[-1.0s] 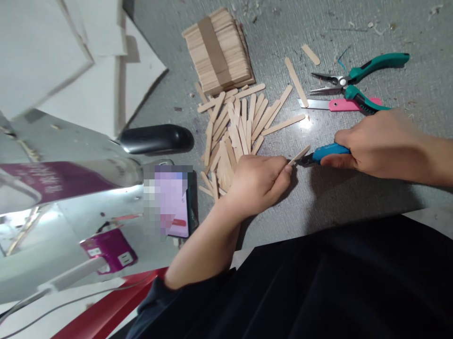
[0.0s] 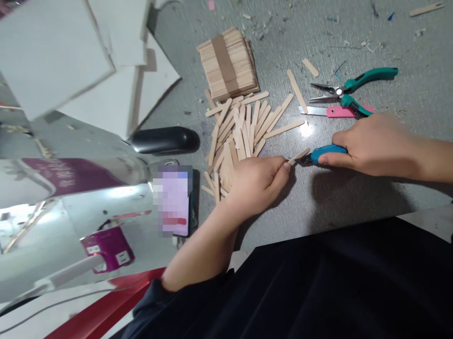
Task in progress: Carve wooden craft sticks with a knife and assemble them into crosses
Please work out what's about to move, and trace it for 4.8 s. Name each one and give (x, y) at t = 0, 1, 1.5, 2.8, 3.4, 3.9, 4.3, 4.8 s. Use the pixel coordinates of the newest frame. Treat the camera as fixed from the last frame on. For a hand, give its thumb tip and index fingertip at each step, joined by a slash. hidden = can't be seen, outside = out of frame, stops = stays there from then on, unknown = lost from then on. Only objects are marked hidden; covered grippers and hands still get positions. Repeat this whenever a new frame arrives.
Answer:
wooden craft stick: (297, 157) (285, 134) (294, 146) (296, 154) (296, 155) (300, 160) stops
left hand: (289, 166)/(272, 183) (284, 151)/(286, 165) (289, 158)/(293, 170) (289, 165)/(288, 179) (290, 165)/(285, 182) (293, 170)/(284, 186) stops
right hand: (312, 160)/(347, 159) (314, 161)/(335, 157) (318, 163)/(335, 154) (318, 167)/(340, 158) (318, 167)/(341, 159) (320, 172)/(341, 162) stops

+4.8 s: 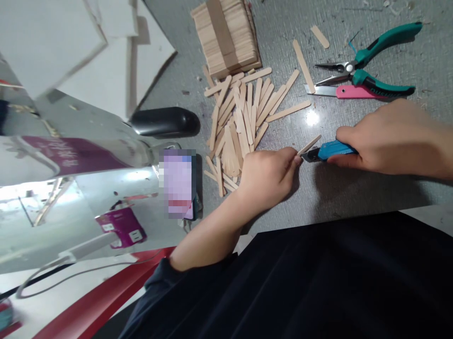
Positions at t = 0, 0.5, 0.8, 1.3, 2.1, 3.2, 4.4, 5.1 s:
blue utility knife: (340, 150) (337, 150) (336, 149) (335, 148) (334, 148) (336, 146) (345, 137) (347, 131)
wooden craft stick: (306, 148) (304, 145) (302, 144) (302, 143) (301, 143) (302, 142) (309, 132) (312, 122)
left hand: (297, 159)/(288, 175) (295, 157)/(289, 171) (292, 156)/(287, 171) (292, 155)/(289, 170) (291, 156)/(289, 171) (291, 154)/(288, 169) (310, 142)/(313, 125) (302, 134)/(311, 123)
right hand: (326, 161)/(348, 151) (325, 159)/(348, 147) (325, 157)/(349, 148) (323, 157)/(349, 147) (317, 160)/(353, 146) (322, 159)/(350, 144) (330, 155)/(355, 134) (336, 140)/(349, 120)

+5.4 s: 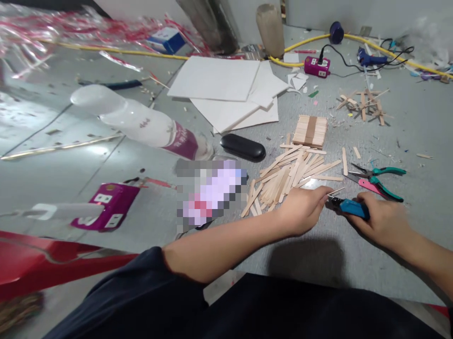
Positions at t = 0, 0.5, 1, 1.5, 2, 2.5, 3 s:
blue utility knife: (355, 209) (351, 210) (350, 209) (352, 213) (350, 214) (354, 210) (345, 211)
wooden craft stick: (333, 192) (331, 195) (326, 193) (328, 198) (328, 200) (323, 194) (325, 193)
left hand: (325, 198)/(330, 193) (322, 199)/(328, 197) (319, 198)/(322, 195) (319, 200)/(314, 208) (318, 202)/(317, 208) (316, 197)/(318, 199) (317, 197)/(319, 196)
right hand: (347, 210)/(356, 205) (345, 210)/(354, 209) (342, 215)/(354, 211) (343, 214)/(358, 213) (340, 218)/(357, 217) (343, 210)/(362, 218) (342, 209)/(356, 224)

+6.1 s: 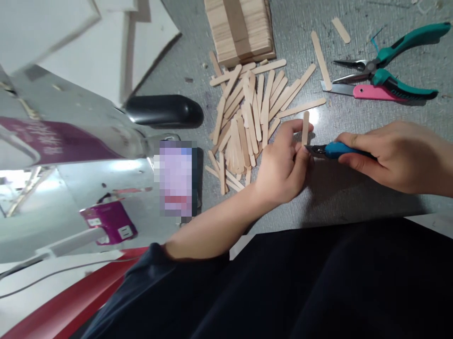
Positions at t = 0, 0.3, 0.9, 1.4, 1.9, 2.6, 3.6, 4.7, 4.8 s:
blue utility knife: (345, 151) (343, 150) (343, 143) (362, 104) (372, 119) (346, 141) (346, 141) (334, 136) (359, 112)
pink-handled craft knife: (364, 91) (364, 91) (364, 91) (364, 91) (364, 91) (364, 94) (339, 106) (348, 147) (350, 130)
wooden craft stick: (305, 132) (305, 131) (300, 124) (308, 123) (307, 120) (289, 119) (296, 105) (296, 108) (294, 104)
left hand: (311, 145)/(309, 129) (313, 146)/(309, 129) (317, 137)/(306, 125) (323, 141)/(313, 121) (322, 129)/(314, 122) (297, 130)/(290, 115) (308, 123)/(294, 106) (302, 123)/(300, 111) (299, 118)/(299, 106)
right hand: (339, 158)/(331, 147) (336, 156)/(335, 151) (335, 154)/(334, 127) (349, 122)/(343, 97) (354, 138)/(350, 111) (359, 106)/(359, 102) (332, 102)/(343, 109) (347, 145)/(348, 152) (345, 132)/(346, 135)

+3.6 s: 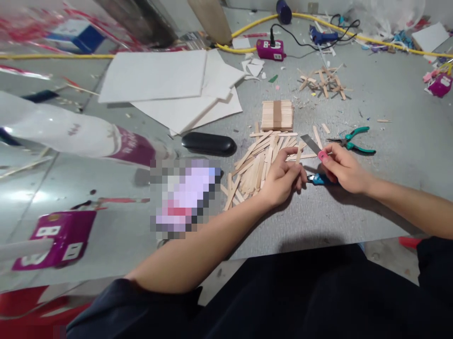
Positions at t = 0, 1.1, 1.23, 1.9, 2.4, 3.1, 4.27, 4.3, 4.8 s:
blue utility knife: (325, 179) (318, 176) (332, 164) (334, 154) stops
pink-handled craft knife: (322, 156) (329, 176) (329, 169) (323, 173) (321, 176) (322, 176) (319, 176) (317, 176) (319, 180)
wooden craft stick: (299, 155) (297, 157) (297, 155) (302, 172) (302, 176) (303, 176) (303, 177) (302, 176) (300, 180)
left hand: (305, 165)/(296, 156) (301, 165)/(299, 160) (299, 162)/(299, 157) (296, 178)/(306, 176) (294, 180)/(306, 178) (293, 181)/(305, 180) (296, 183)/(304, 181) stops
right hand: (319, 154)/(324, 161) (326, 176)/(327, 183) (325, 170)/(326, 175) (316, 175)/(327, 177) (315, 177)/(326, 178) (315, 177)/(326, 177) (311, 177)/(319, 178) (311, 177)/(318, 178) (311, 179)/(321, 181)

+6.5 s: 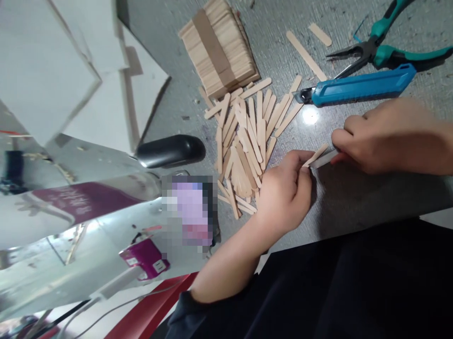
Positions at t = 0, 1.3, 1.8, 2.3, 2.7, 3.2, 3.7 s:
pink-handled craft knife: (340, 154) (340, 152) (342, 138) (343, 132) (339, 138) (327, 126) (342, 111)
wooden craft stick: (314, 158) hidden hidden (305, 142) (301, 137) (301, 127) (328, 103)
right hand: (329, 153)/(351, 140) (323, 154)/(344, 140) (322, 157)/(340, 134) (327, 145)/(341, 132) (328, 148)/(346, 158) (312, 136)/(344, 140) (340, 113)/(348, 127)

